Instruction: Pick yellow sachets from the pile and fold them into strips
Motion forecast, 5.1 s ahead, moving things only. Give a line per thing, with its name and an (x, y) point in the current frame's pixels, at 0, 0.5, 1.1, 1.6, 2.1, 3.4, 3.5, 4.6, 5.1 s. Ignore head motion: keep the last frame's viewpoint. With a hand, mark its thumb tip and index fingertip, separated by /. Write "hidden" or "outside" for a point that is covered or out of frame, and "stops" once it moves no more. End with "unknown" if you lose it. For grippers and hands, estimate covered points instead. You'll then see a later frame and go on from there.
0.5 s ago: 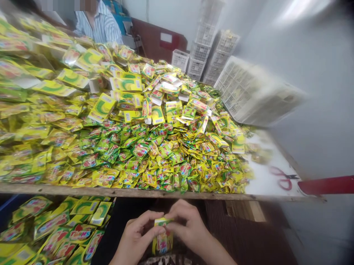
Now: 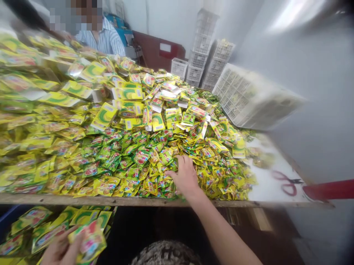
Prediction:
small yellow-green carton: (147, 116) (147, 116) (147, 116) (151, 150) (156, 200) (157, 242) (157, 242) (154, 247) (121, 237)
bunch of green and yellow sachets: hidden (151, 185) (158, 171) hidden hidden hidden hidden hidden hidden
right hand: (172, 169)/(176, 159) (152, 184)/(150, 181) (156, 175)/(157, 171) unknown

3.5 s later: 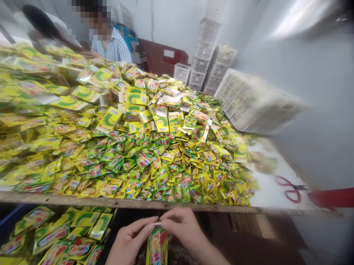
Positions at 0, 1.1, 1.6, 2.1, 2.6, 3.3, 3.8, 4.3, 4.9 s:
small yellow-green carton: (158, 245) (154, 250) (122, 239) (100, 247) (73, 256) outside outside outside outside
yellow sachet: hidden hidden hidden hidden (179, 164) hidden hidden hidden (121, 253)
left hand: (156, 224)/(159, 218) (157, 236)/(161, 227) (132, 225)/(135, 217) unknown
right hand: (162, 222)/(161, 223) (156, 230)/(162, 230) (169, 182)/(169, 180) (175, 157)/(181, 155) (179, 161)/(185, 159) outside (109, 261)/(107, 257) (101, 239)/(98, 241) (110, 248)/(110, 246)

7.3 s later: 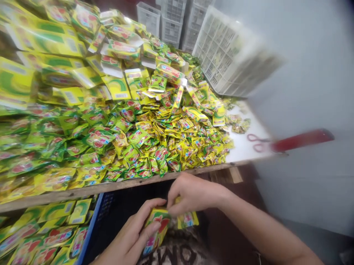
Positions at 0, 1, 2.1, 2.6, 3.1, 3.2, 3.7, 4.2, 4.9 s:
small yellow-green carton: (154, 230) (139, 249) (118, 247) (105, 249) hidden hidden hidden hidden hidden
small yellow-green carton: (118, 87) (118, 87) (118, 87) (118, 87) (118, 87) (118, 87) (118, 87) (118, 87) (101, 89)
yellow sachet: (186, 216) (175, 238) (148, 234) (156, 204) (142, 175) (144, 177) (134, 159) (120, 142) hidden
left hand: (157, 220)/(161, 202) (143, 247)/(151, 220) (129, 239)/(131, 226) (103, 244)/(102, 227) (121, 182)/(128, 175) (137, 176)/(140, 176) (129, 155)/(120, 150) (112, 141)/(116, 134) (103, 81)/(101, 82)
right hand: (172, 212)/(169, 214) (159, 235)/(154, 237) (132, 233)/(130, 231) (148, 192)/(150, 193) (140, 161)/(140, 160) (141, 169)/(141, 162) (138, 160)/(131, 159) (131, 153)/(124, 149) (134, 155)/(129, 152)

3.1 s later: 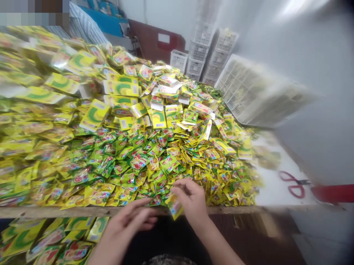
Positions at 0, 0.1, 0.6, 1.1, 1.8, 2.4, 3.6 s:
small yellow-green carton: (158, 119) (158, 119) (158, 119) (158, 119) (149, 119) (170, 164) (171, 257)
yellow sachet: (175, 205) (176, 207) (167, 185) (155, 165) hidden hidden hidden
left hand: (157, 209)/(160, 201) (170, 205)/(172, 205) (161, 178)/(153, 172) (152, 165)/(155, 158) (153, 114)/(150, 114) (167, 168)/(173, 156) (182, 256)/(178, 237)
right hand: (173, 188)/(173, 187) (173, 197)/(173, 189) (170, 186)/(165, 185) (163, 178)/(158, 173) (166, 181)/(162, 177) (192, 153)/(191, 149) (168, 239)/(168, 242)

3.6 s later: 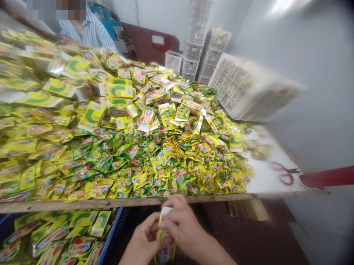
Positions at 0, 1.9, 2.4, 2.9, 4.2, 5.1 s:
small yellow-green carton: (165, 237) (159, 238) (155, 240) (91, 221) hidden hidden
small yellow-green carton: (147, 118) (147, 118) (147, 118) (147, 118) (147, 115) (160, 240)
bunch of green and yellow sachets: hidden hidden hidden hidden (167, 163) (164, 210)
left hand: (175, 234)/(172, 221) (159, 225)/(164, 225) unknown
right hand: (163, 222)/(163, 224) (163, 223)/(165, 225) (163, 237)/(159, 233) (164, 163)/(153, 157) (168, 161)/(168, 168) (163, 215)/(162, 214)

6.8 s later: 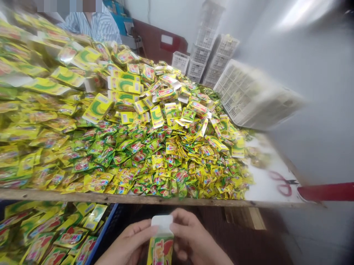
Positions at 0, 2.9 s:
small yellow-green carton: (157, 116) (142, 107)
left hand: (162, 226)/(170, 226) (149, 110)/(146, 104)
right hand: (169, 224)/(171, 223) (175, 152)/(173, 148)

